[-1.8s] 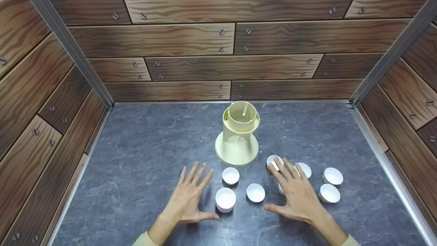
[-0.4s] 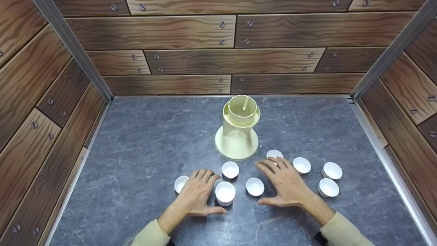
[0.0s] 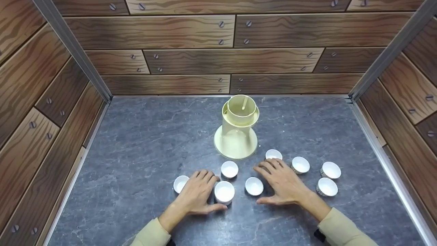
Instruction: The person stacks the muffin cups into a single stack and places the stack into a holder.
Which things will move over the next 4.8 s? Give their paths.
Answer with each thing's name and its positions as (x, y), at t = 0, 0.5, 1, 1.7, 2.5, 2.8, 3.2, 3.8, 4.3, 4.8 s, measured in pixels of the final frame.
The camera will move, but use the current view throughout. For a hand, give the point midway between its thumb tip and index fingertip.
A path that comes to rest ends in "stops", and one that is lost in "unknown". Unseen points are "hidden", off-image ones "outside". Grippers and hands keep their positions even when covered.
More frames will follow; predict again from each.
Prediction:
white muffin cup: (254, 186) (254, 186) (254, 186) (252, 184) (250, 177) (250, 175) (247, 175) (242, 177) (238, 179) (234, 183)
right hand: (261, 185) (259, 186) (259, 188) (258, 187) (255, 179) (254, 177) (252, 177) (246, 178) (243, 181) (239, 185)

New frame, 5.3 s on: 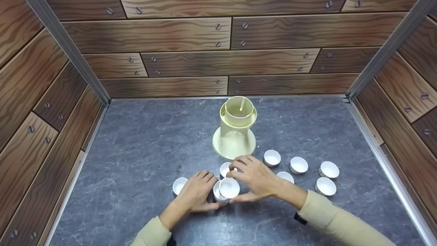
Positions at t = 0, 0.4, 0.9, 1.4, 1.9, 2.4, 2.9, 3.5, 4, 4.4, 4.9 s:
right hand: (235, 190) (233, 190) (231, 192) (230, 192) (230, 191) (229, 192) (231, 190) (235, 179) (238, 175) (239, 173) (236, 172)

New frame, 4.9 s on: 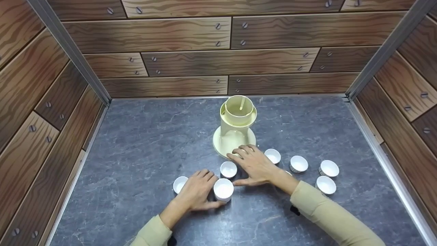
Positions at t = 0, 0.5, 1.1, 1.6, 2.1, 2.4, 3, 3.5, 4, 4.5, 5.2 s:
white muffin cup: (228, 169) (228, 169) (228, 170) (228, 171) (230, 170) (232, 167) (234, 165) (235, 165) (234, 168) (231, 174) (226, 185)
right hand: (236, 171) (235, 171) (234, 171) (234, 172) (235, 172) (238, 169) (240, 168) (241, 168) (239, 171) (236, 177) (232, 187)

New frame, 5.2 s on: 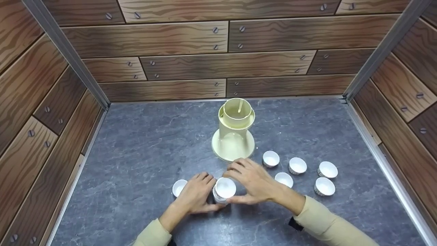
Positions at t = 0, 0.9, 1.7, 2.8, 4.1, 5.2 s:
right hand: (231, 189) (229, 192) (228, 192) (230, 191) (250, 169) (269, 158)

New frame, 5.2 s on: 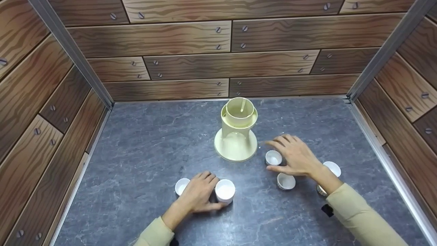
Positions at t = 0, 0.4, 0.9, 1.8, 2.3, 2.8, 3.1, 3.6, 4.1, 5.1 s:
white muffin cup: (274, 158) (274, 158) (274, 158) (274, 158) (273, 158) (273, 158) (273, 158) (273, 157) (270, 157) (261, 162)
right hand: (271, 157) (274, 156) (276, 157) (277, 159) (277, 159) (277, 160) (277, 160) (277, 160) (274, 160) (266, 165)

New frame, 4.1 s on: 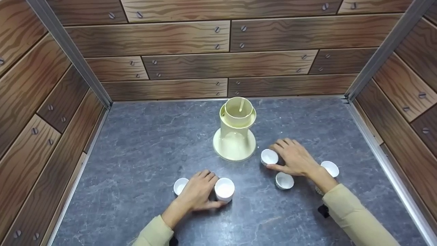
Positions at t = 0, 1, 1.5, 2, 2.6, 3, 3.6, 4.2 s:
white muffin cup: (269, 157) (260, 162) (253, 164) (246, 167) (239, 172) (234, 176) (230, 180) (229, 182)
right hand: (273, 160) (264, 165) (258, 167) (252, 169) (244, 174) (240, 178) (236, 182) (234, 184)

